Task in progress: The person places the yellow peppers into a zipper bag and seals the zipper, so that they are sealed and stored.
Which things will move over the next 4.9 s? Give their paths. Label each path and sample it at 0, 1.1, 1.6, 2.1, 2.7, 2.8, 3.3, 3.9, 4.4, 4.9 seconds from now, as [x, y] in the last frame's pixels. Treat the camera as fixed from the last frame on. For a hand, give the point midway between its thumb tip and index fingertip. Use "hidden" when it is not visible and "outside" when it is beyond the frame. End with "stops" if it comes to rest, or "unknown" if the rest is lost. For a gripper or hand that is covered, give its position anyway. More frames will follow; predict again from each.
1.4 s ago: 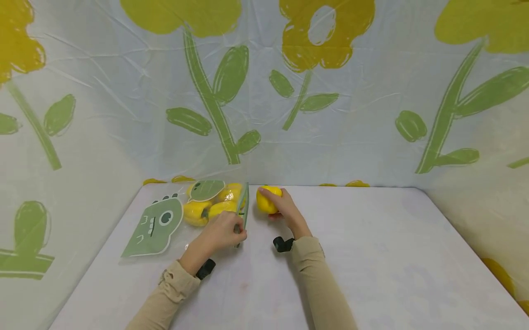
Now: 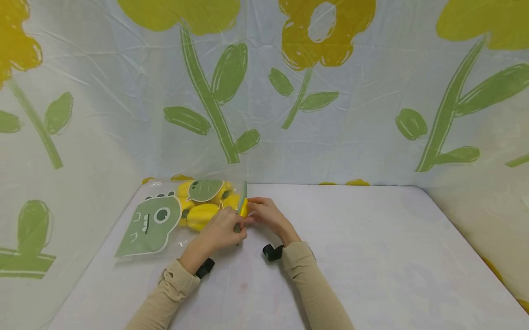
yellow bell pepper: [236, 205] [226, 210] stops
left hand: [242, 234] [243, 234] [247, 226] [234, 248] [238, 243] [240, 243] [240, 245] [237, 240] stops
right hand: [247, 205] [247, 207] [250, 208] [242, 244] [244, 251] [245, 251] [245, 249] [242, 226] [245, 202] [250, 183]

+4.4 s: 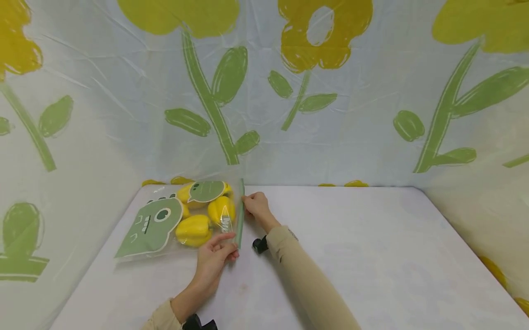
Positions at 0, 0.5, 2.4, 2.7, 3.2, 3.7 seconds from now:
yellow bell pepper: [222, 212] [222, 212] [224, 215] [230, 214] [281, 214] [291, 212]
clear zipper bag with green dinosaur print: [185, 218] [188, 216] [188, 217] [197, 215] [249, 214] [260, 213]
right hand: [244, 203] [249, 184] [247, 214] [256, 214] [305, 215] [315, 213]

